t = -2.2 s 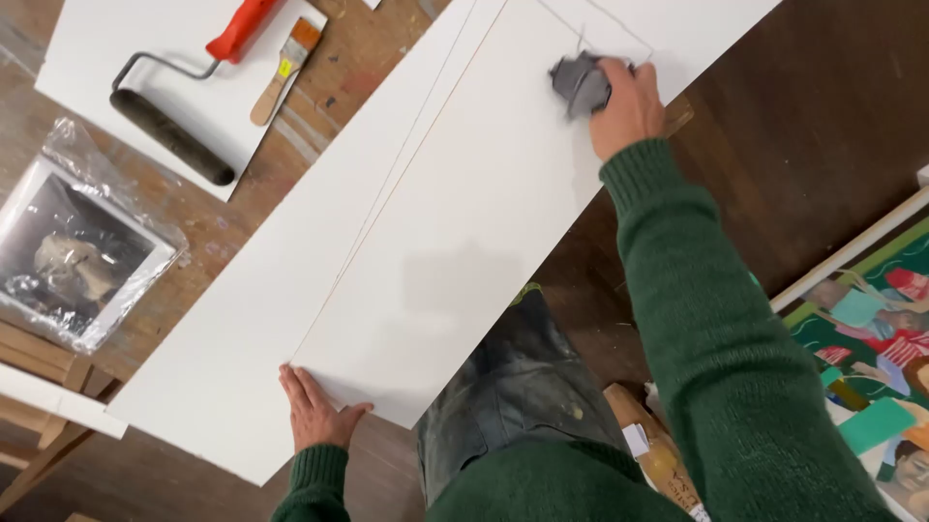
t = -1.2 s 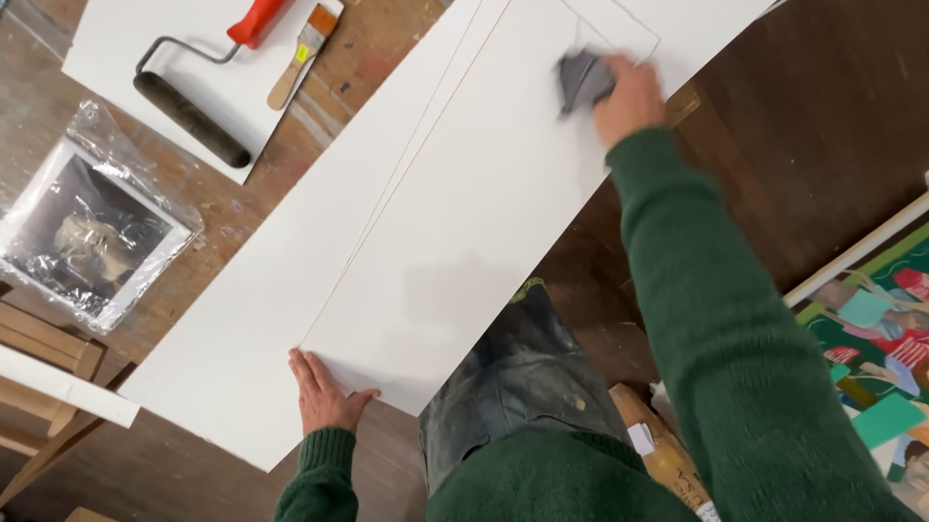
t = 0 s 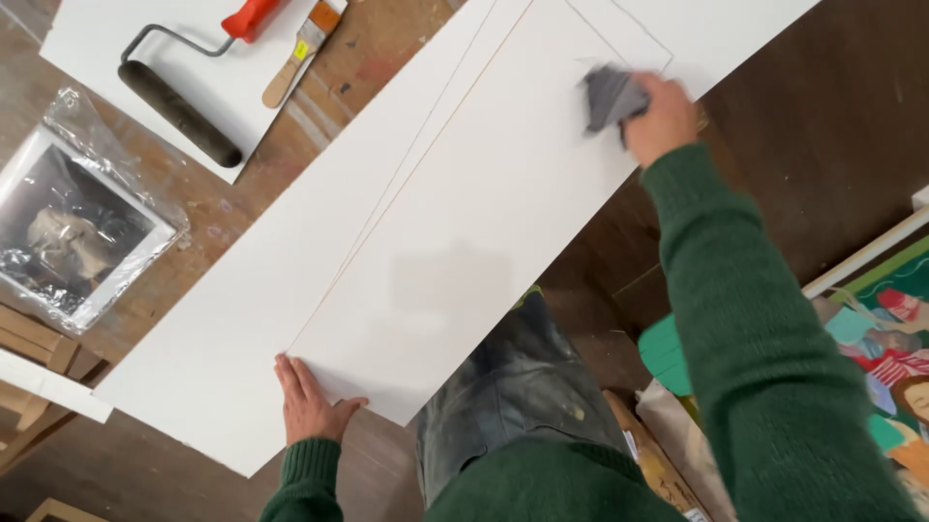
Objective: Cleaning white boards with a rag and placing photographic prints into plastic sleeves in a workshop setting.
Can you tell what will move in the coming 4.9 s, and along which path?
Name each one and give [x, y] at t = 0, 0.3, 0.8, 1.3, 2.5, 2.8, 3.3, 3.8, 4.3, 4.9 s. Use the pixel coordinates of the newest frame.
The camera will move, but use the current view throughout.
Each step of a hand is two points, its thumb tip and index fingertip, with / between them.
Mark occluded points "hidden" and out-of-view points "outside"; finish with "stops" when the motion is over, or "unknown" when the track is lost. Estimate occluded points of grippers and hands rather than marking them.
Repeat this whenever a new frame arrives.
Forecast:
gray rag: [613, 99] [623, 87] [534, 199] [615, 148] outside [450, 336] [362, 329] [410, 232] [271, 518] [257, 503]
left hand: [364, 404]/[289, 359] [365, 400]/[289, 357] [364, 404]/[286, 358] [366, 400]/[288, 357] [278, 403]/[268, 362] [373, 450]/[356, 430] [419, 433]/[422, 409] [405, 439]/[378, 402] [417, 430]/[385, 406] [415, 434]/[385, 402]
right hand: [622, 125]/[614, 84] [628, 124]/[628, 84] [579, 185]/[555, 154] [633, 157]/[638, 122] [369, 502]/[350, 507] [468, 345]/[444, 326] [387, 334]/[364, 322] [433, 232]/[404, 221] [284, 507]/[254, 511] [265, 481]/[242, 493]

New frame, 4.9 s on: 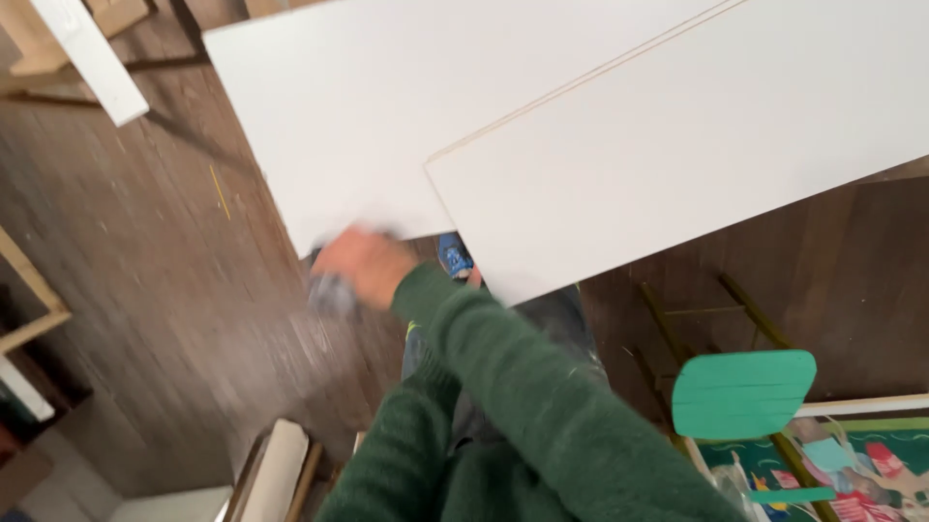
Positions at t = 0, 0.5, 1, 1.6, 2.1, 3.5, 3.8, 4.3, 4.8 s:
gray rag: [330, 287] [852, 78] [426, 276] [413, 254] outside [593, 324] [634, 228] [617, 258] [613, 371]
short white board: [682, 138] [682, 138] [682, 138] [682, 138] [682, 138] [642, 123] [631, 111] [631, 120] [667, 254]
left hand: [502, 316]/[479, 270] [500, 313]/[484, 262] [472, 308]/[459, 286] [494, 321]/[484, 292] [482, 326]/[480, 311] [437, 268]/[438, 241] [426, 257]/[416, 215] [422, 291]/[408, 236] [433, 362]/[434, 334]
right hand: [348, 270]/[319, 267] [830, 89]/[858, 57] [462, 288]/[436, 255] [430, 262]/[403, 247] [607, 194]/[602, 167] [602, 332]/[597, 308] [654, 212]/[639, 211] [645, 242]/[623, 236] [633, 356]/[636, 335]

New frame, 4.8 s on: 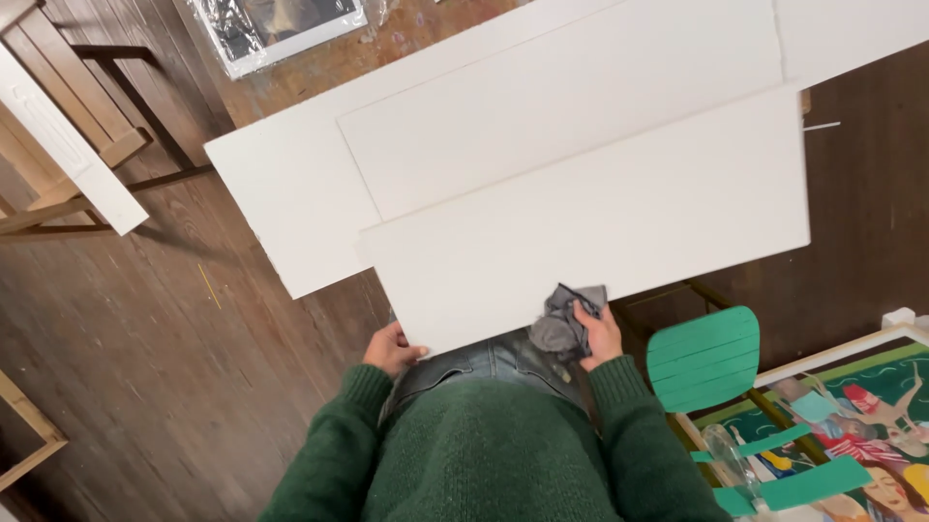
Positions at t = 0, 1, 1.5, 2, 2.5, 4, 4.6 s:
gray rag: [566, 320] [568, 337] [584, 334] [608, 338] [617, 335] [550, 204] [564, 251]
short white board: [588, 225] [582, 251] [610, 238] [632, 245] [654, 236] [564, 103] [552, 119]
left hand: [423, 348]/[422, 326] [437, 371]/[428, 356] [451, 365]/[437, 356] [614, 203]/[614, 153] [676, 174]/[663, 144] [382, 194]/[365, 176] [367, 217]/[362, 209]
right hand: [577, 303]/[578, 289] [580, 323]/[580, 315] [596, 320]/[595, 314] [613, 322]/[609, 318] [619, 321]/[614, 316] [557, 182]/[555, 179] [562, 242]/[575, 245]

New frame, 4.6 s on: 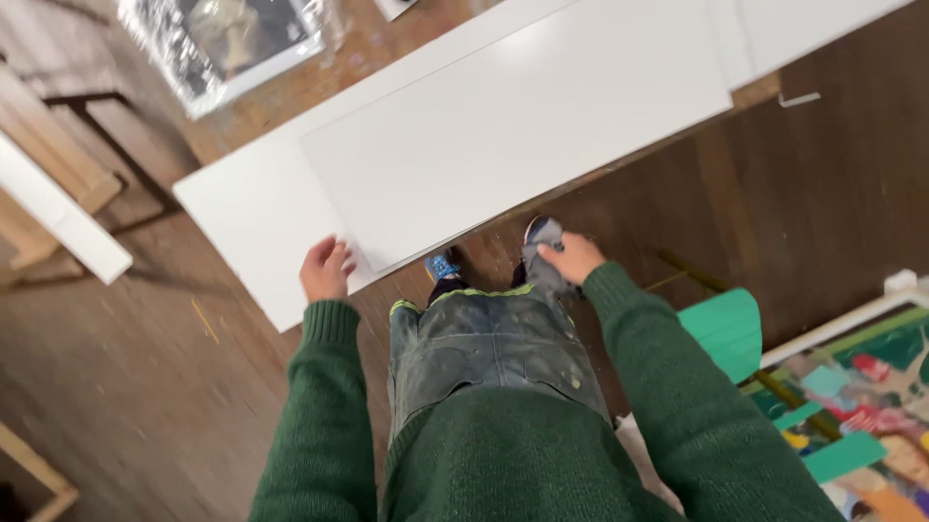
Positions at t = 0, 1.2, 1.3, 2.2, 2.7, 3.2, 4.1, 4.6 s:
gray rag: [544, 258] [808, 394] [815, 402] [702, 356] [677, 400] [664, 394] [654, 411] [638, 386]
left hand: [340, 245]/[335, 237] [807, 449]/[831, 386] [848, 468]/[877, 412] [602, 391]/[588, 376] [586, 455]/[573, 440] [680, 455]/[676, 436] [646, 505]/[657, 477] [641, 436]/[638, 378]
right hand: [541, 249]/[556, 250] [868, 449]/[839, 427] [877, 455]/[859, 433] [872, 414]/[868, 397] [884, 424]/[857, 409] [727, 509]/[721, 493] [740, 438]/[740, 430] [729, 400]/[695, 369]

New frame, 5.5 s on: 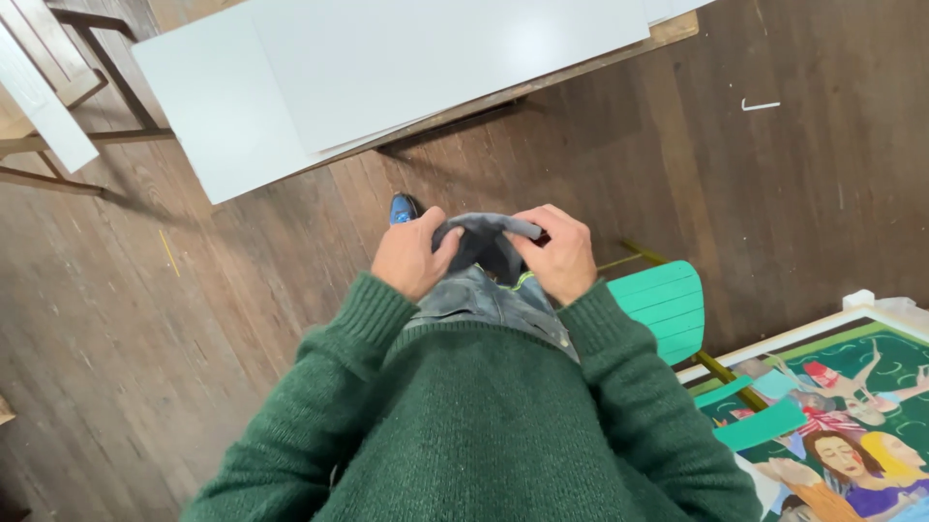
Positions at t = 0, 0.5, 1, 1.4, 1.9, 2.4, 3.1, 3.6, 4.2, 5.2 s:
gray rag: [486, 241] [494, 277] [508, 263] [711, 355] [656, 326] stops
short white board: [457, 51] [457, 51] [457, 51] [457, 51] [457, 51] [457, 51] [457, 51] outside outside [692, 188]
short white board: hidden hidden hidden hidden hidden outside outside outside [670, 56] hidden
left hand: [460, 241]/[451, 231] [485, 262]/[492, 239] [448, 247]/[440, 224] [431, 287]/[425, 272] [434, 291]/[429, 279] [337, 214]/[337, 211] [301, 138]/[270, 142] [316, 128]/[287, 140] [281, 118]/[289, 139] [647, 236]/[648, 216]
right hand: [513, 243]/[514, 229] [518, 286]/[517, 239] [538, 287]/[541, 265] [693, 368]/[722, 362] [562, 332]/[557, 321] [505, 218]/[507, 209] [608, 10]/outside outside [656, 63]/[667, 84] [561, 398]/[545, 378]

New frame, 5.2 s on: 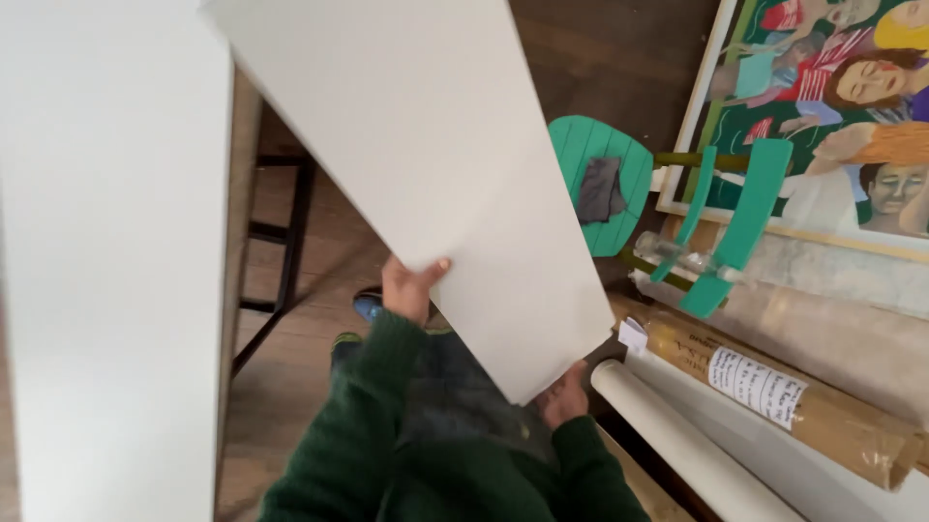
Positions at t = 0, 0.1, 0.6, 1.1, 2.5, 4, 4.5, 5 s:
gray rag: [599, 190] [599, 190] [604, 181] [563, 192] [563, 192] [563, 192] hidden hidden
short white board: [428, 160] [473, 156] [542, 155] [579, 139] stops
white plastic jar: hidden hidden hidden hidden outside outside [54, 485] [37, 502]
left hand: [445, 256]/[429, 229] [455, 209]/[438, 180] [516, 170]/[507, 140] [535, 169]/[522, 138] [317, 478]/[320, 470] [227, 487]/[231, 476] [257, 519]/[255, 510] [146, 469]/[96, 473]
right hand: [580, 361]/[556, 353] [600, 337]/[586, 348] [573, 207]/[587, 200] [564, 242]/[567, 227] [128, 278]/[117, 249] [38, 404]/outside [134, 460]/[58, 442] [118, 471]/[49, 455]

